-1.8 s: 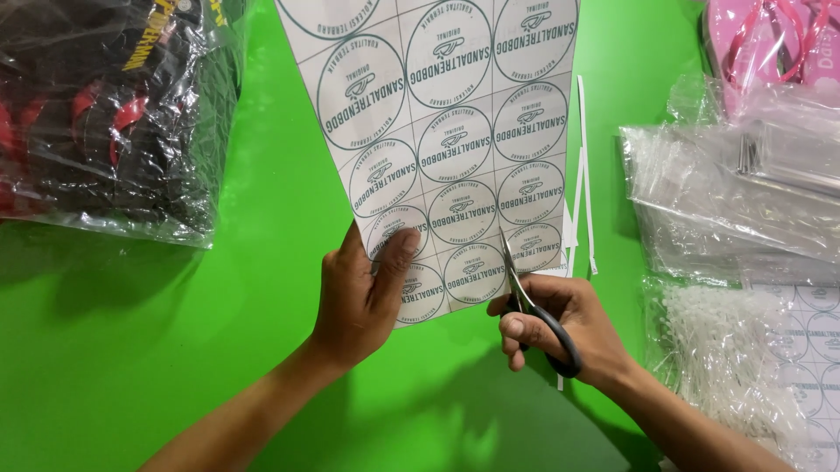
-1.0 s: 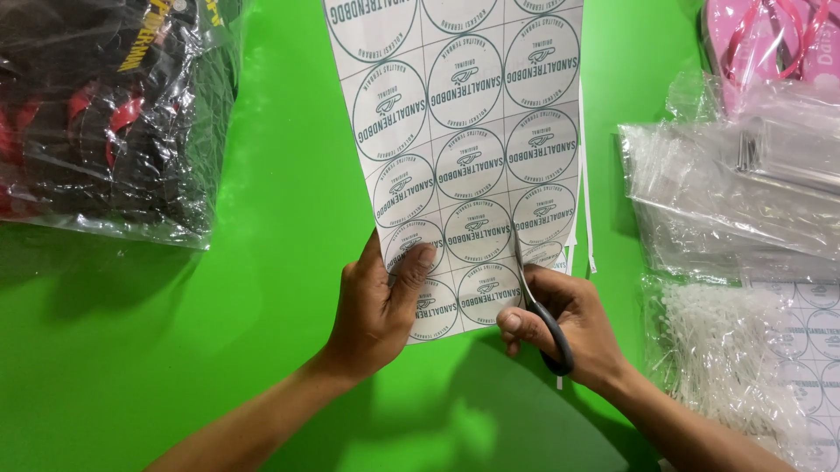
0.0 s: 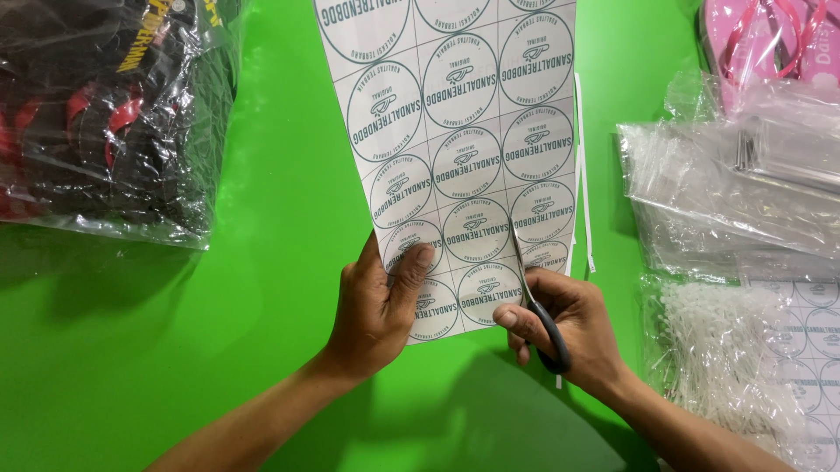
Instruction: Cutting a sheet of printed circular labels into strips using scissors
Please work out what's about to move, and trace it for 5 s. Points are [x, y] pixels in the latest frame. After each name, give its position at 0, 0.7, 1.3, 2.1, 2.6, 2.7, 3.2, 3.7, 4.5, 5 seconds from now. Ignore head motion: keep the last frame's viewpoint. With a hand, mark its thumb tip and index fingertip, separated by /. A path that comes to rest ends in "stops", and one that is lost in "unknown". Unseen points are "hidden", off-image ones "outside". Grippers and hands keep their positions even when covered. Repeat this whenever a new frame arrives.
sheet of printed circular labels: [462, 155] [474, 159] [478, 162] [487, 165] [499, 170] [497, 170] [497, 171] [507, 171] [510, 178] [508, 178]
black-handled scissors: [533, 304] [535, 299] [538, 299] [539, 296] [545, 294] [545, 294] [544, 293] [551, 291] stops
left hand: [427, 244]/[429, 244] [434, 263]/[432, 221] [436, 267]/[434, 229] [441, 271]/[438, 230] [450, 277]/[449, 240] [450, 277]/[448, 241] [450, 276]/[448, 237] [455, 280]/[455, 249] stops
right hand: [500, 313]/[506, 311] [500, 311]/[525, 324] [502, 308]/[530, 323] [504, 306]/[540, 323] [510, 303]/[541, 319] [511, 304]/[532, 317] [508, 304]/[545, 323] [514, 299]/[523, 302] [518, 297]/[549, 317] [514, 297]/[562, 321]

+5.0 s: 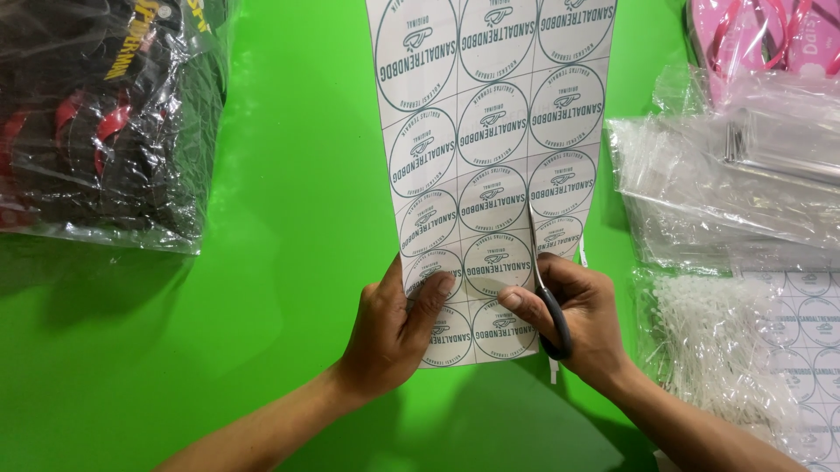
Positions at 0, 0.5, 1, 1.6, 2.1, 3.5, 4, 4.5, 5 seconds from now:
sheet of printed circular labels: [492, 176] [505, 185] [505, 185] [504, 186] [518, 197] [472, 216] [471, 231] [476, 234] [476, 235]
black-handled scissors: [541, 286] [549, 281] [548, 280] [547, 279] [556, 275] [536, 294] stops
left hand: [446, 282]/[448, 247] [455, 291]/[460, 265] [454, 291]/[461, 262] [455, 291]/[460, 261] [464, 301]/[469, 268] [411, 244]/[418, 255] [414, 259]/[402, 302] [418, 260]/[409, 306] [418, 261]/[411, 305]
right hand: [502, 294]/[550, 316] [514, 289]/[512, 276] [514, 288]/[545, 306] [511, 289]/[550, 312] [523, 281]/[518, 267] [496, 309]/[524, 306] [490, 312]/[517, 310] [493, 310]/[520, 309] [496, 307]/[521, 308]

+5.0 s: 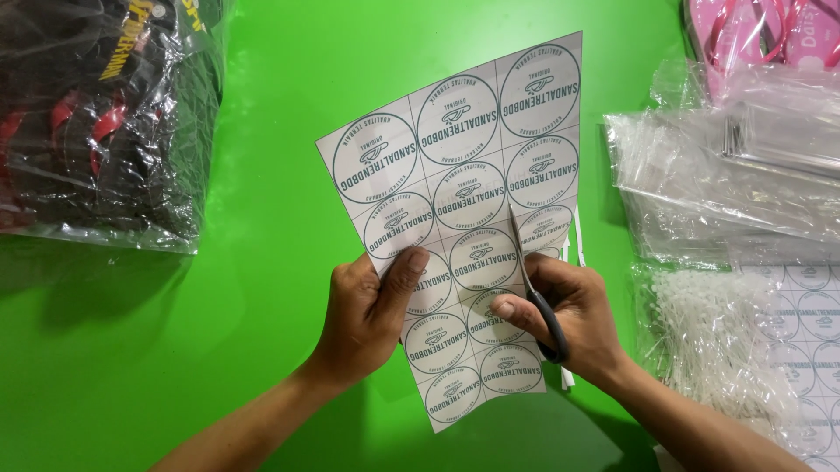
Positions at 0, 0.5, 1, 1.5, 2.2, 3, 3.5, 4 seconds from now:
sheet of printed circular labels: [472, 232] [472, 234] [481, 249] [481, 249] [482, 250] [490, 263] stops
black-handled scissors: [530, 288] [529, 288] [537, 285] [537, 286] [537, 284] [546, 281] stops
left hand: [415, 258]/[408, 303] [413, 258]/[409, 298] [421, 262]/[417, 305] [422, 264]/[422, 302] [423, 265]/[423, 302] [443, 279]/[411, 319] [445, 277]/[412, 319] [440, 277]/[417, 313]
right hand: [493, 303]/[518, 305] [491, 300]/[513, 302] [490, 301]/[515, 300] [494, 296]/[515, 299] [494, 298]/[520, 304] [509, 296]/[521, 294] [506, 295]/[546, 309] [508, 293]/[543, 305]

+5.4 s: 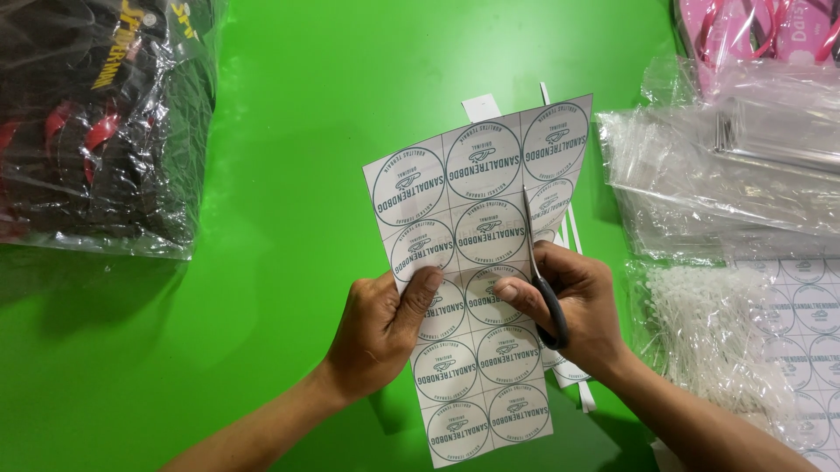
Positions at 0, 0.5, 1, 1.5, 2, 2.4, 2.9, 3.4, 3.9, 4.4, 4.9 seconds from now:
sheet of printed circular labels: [476, 278] [486, 287] [485, 286] [484, 286] [491, 294] [490, 295] [489, 294] [493, 305] stops
black-handled scissors: [538, 274] [547, 271] [546, 270] [544, 268] [552, 264] [553, 264] [551, 263] [559, 260] stops
left hand: [436, 281]/[422, 314] [445, 290]/[428, 322] [445, 290]/[429, 323] [445, 288]/[424, 322] [451, 295]/[441, 314] [450, 297]/[454, 299] [450, 295]/[453, 300] [456, 301]/[438, 327] stops
right hand: [498, 286]/[545, 306] [509, 284]/[508, 273] [509, 282]/[520, 285] [506, 281]/[536, 298] [515, 276]/[529, 284] [517, 277]/[522, 270] [512, 274]/[543, 294] [520, 269]/[522, 262] [524, 269]/[520, 257] [522, 268]/[545, 287] [518, 266]/[557, 291]

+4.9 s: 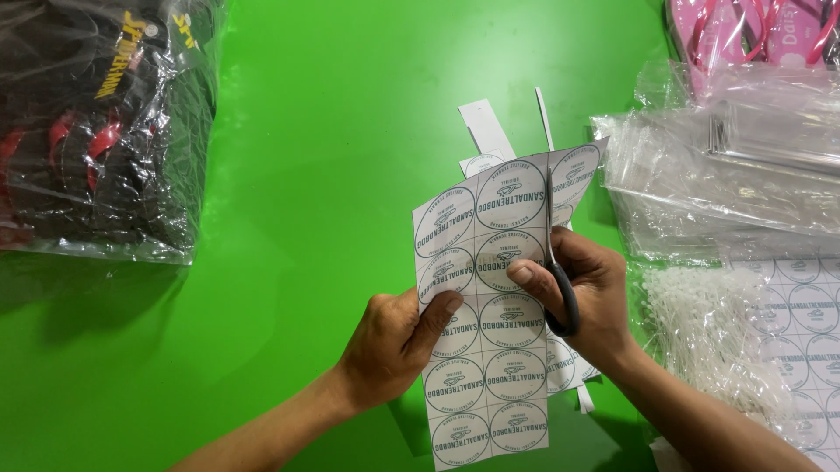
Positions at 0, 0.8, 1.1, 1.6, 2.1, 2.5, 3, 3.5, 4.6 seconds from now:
sheet of printed circular labels: [488, 308] [493, 319] [493, 319] [492, 316] [493, 316] [492, 318] [492, 318] [490, 315] [467, 200]
black-handled scissors: [553, 258] [563, 255] [562, 255] [562, 254] [562, 254] [562, 253] [562, 253] [560, 252] [560, 237]
left hand: [453, 305]/[434, 332] [459, 312]/[441, 336] [460, 312]/[438, 338] [460, 313]/[436, 340] [461, 312]/[438, 338] [459, 312]/[436, 339] [459, 312]/[433, 340] [461, 310]/[443, 336] [460, 287]/[434, 313]
right hand: [512, 267]/[551, 291] [525, 263]/[523, 253] [525, 264]/[541, 276] [525, 261]/[544, 280] [525, 263]/[533, 274] [523, 263]/[529, 270] [522, 262]/[540, 280] [519, 264]/[524, 268] [512, 255]/[524, 236]

